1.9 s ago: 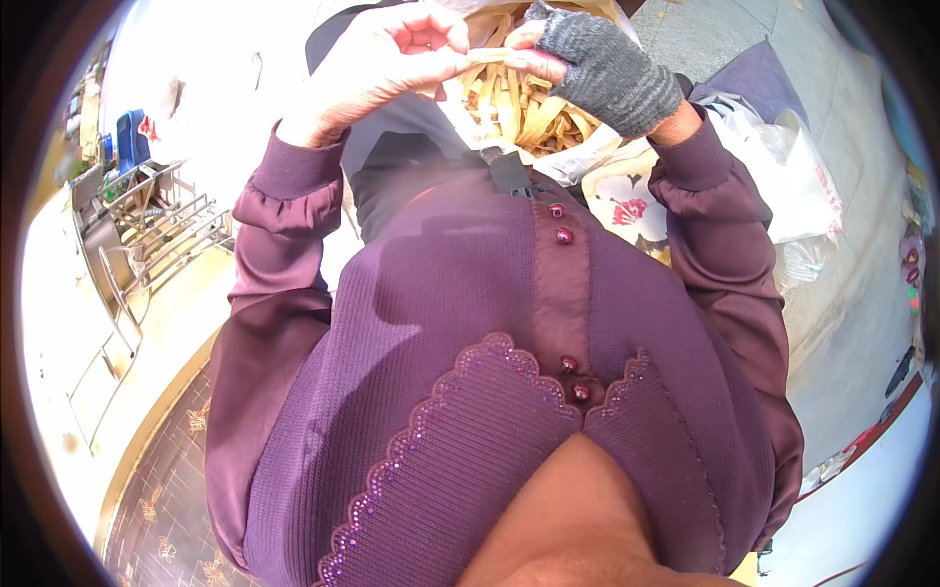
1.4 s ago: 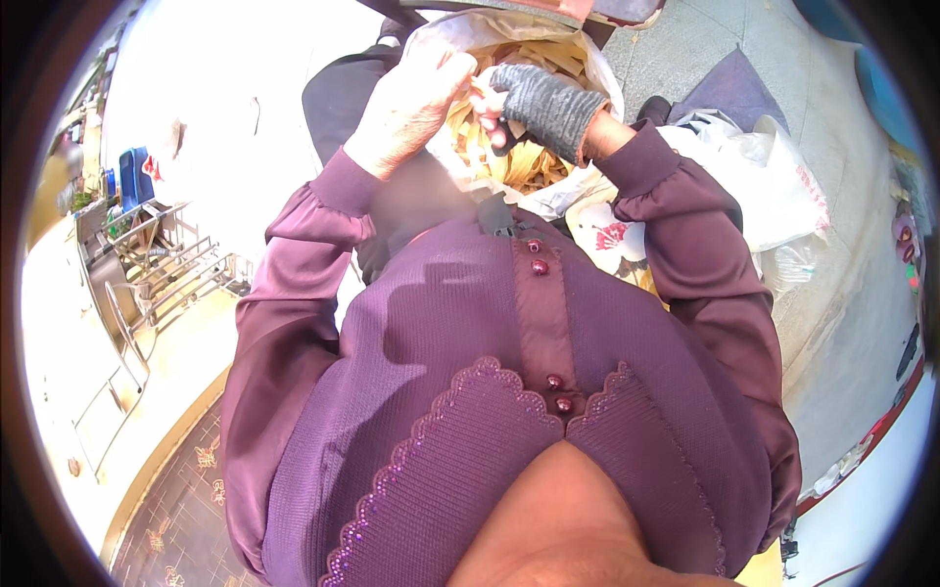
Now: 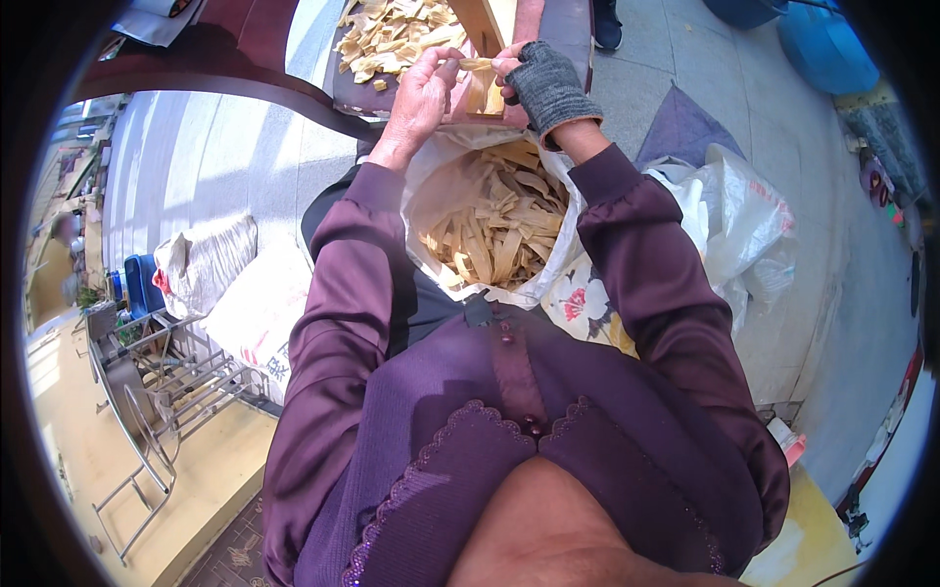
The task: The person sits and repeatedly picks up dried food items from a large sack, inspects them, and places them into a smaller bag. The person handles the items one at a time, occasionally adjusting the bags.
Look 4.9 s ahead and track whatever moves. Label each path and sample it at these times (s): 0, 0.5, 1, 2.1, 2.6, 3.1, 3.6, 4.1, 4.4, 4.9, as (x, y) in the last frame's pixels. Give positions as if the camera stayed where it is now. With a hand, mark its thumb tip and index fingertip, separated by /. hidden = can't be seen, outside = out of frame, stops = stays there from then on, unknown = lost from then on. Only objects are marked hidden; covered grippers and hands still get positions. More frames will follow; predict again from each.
short pale yellow dried strip: (477, 63) (465, 86) (472, 122) (438, 132) (456, 188) (427, 188) (416, 151) hidden hidden hidden
left hand: (455, 64)/(463, 64) (455, 83)/(451, 84) (445, 124)/(461, 119) (454, 137)/(471, 134) (476, 193)/(480, 181) (469, 183)/(486, 182) (408, 159)/(429, 155) (434, 116)/(450, 126) (430, 113)/(425, 155) (458, 218)/(457, 205)
right hand: (492, 61)/(495, 64) (506, 67)/(516, 71) (492, 123)/(469, 124) (456, 175)/(455, 164) (460, 181)/(462, 172) (482, 164)/(483, 178) (446, 194)/(455, 199) (456, 161)/(450, 160) (470, 212)/(460, 207) (504, 107)/(504, 127)

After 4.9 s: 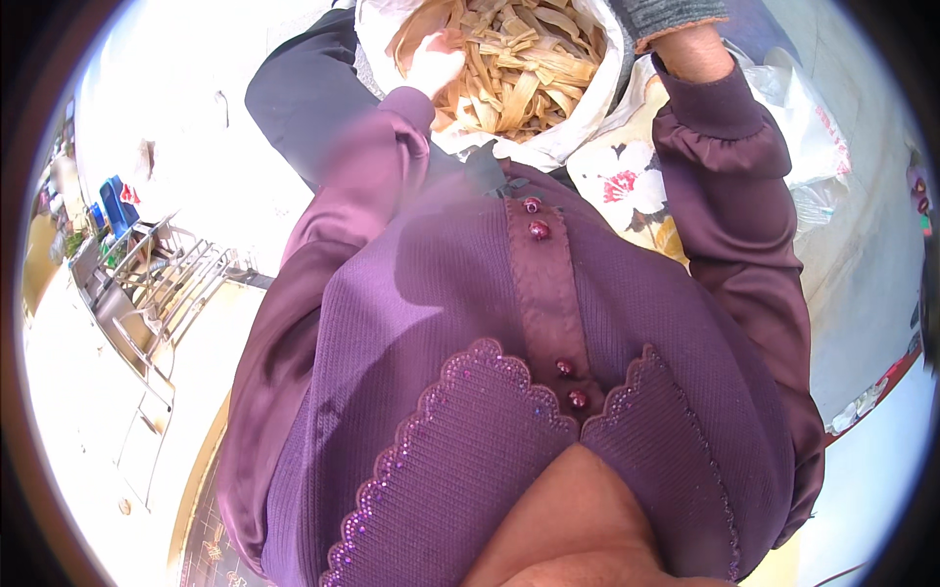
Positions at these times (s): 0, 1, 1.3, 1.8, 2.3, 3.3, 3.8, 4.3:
long wide pale yellow dried strip: hidden (515, 38) outside outside outside outside outside outside
left hand: (457, 56)/(457, 42) (430, 43)/(427, 93) (456, 38)/(438, 85) (498, 74)/(482, 90) outside outside outside outside
right hand: outside (472, 8)/outside (452, 21)/outside outside outside outside outside outside

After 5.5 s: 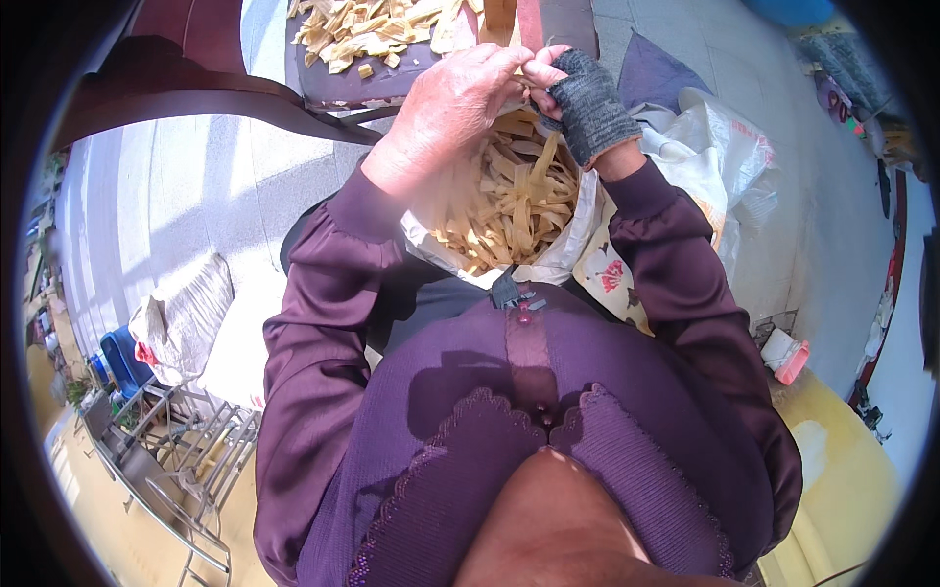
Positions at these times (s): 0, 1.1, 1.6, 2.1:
long wide pale yellow dried strip: (521, 76) (509, 37) (541, 59) (467, 145)
left hand: (514, 90)/(527, 62) (481, 37)/(482, 32) (477, 69)/(474, 55) (492, 120)/(514, 130)
right hand: (528, 63)/(530, 78) (526, 43)/(544, 47) (539, 59)/(558, 62) (471, 158)/(475, 142)

